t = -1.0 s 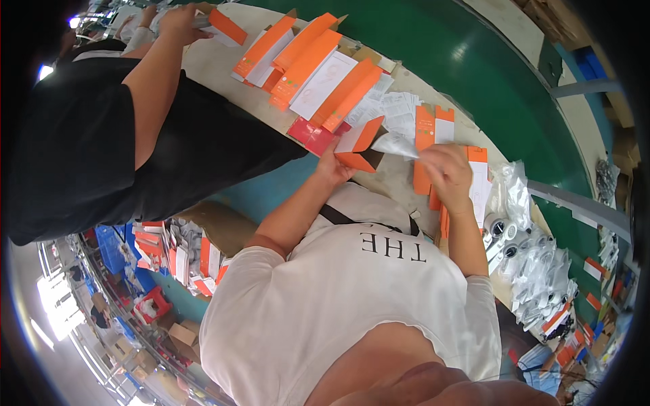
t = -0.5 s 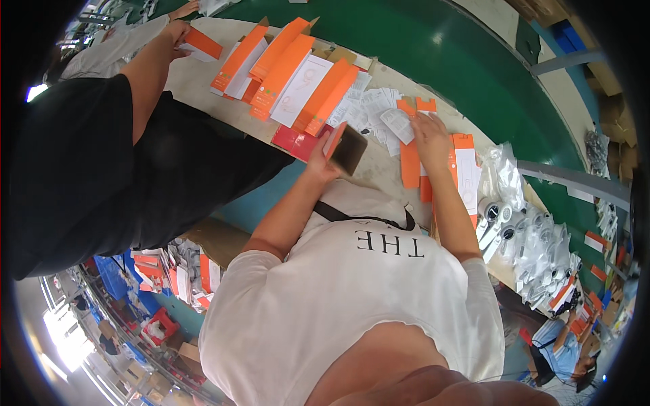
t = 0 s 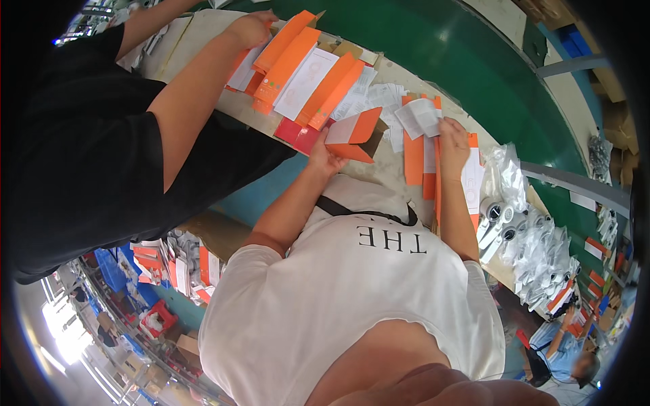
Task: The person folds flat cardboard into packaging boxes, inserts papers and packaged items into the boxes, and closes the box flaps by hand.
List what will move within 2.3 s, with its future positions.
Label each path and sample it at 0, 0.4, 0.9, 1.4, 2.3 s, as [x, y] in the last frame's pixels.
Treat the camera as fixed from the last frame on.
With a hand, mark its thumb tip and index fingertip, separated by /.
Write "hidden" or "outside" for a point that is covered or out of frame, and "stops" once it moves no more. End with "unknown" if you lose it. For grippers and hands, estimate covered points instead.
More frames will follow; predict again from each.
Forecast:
orange and white cardboard box: [354, 135] [368, 141] [394, 138] [290, 35] [265, 55]
orange and white cardboard box: [468, 179] [468, 179] [468, 179] [464, 180] [454, 185]
left hand: [326, 129]/[340, 132] [332, 127]/[344, 131] [367, 172]/[370, 128] [293, 63]/[272, 37] [444, 153]/[443, 145]
right hand: [436, 131]/[436, 124] [389, 157]/[387, 146] [405, 140]/[410, 126] [437, 196]/[460, 176] [461, 182]/[463, 168]

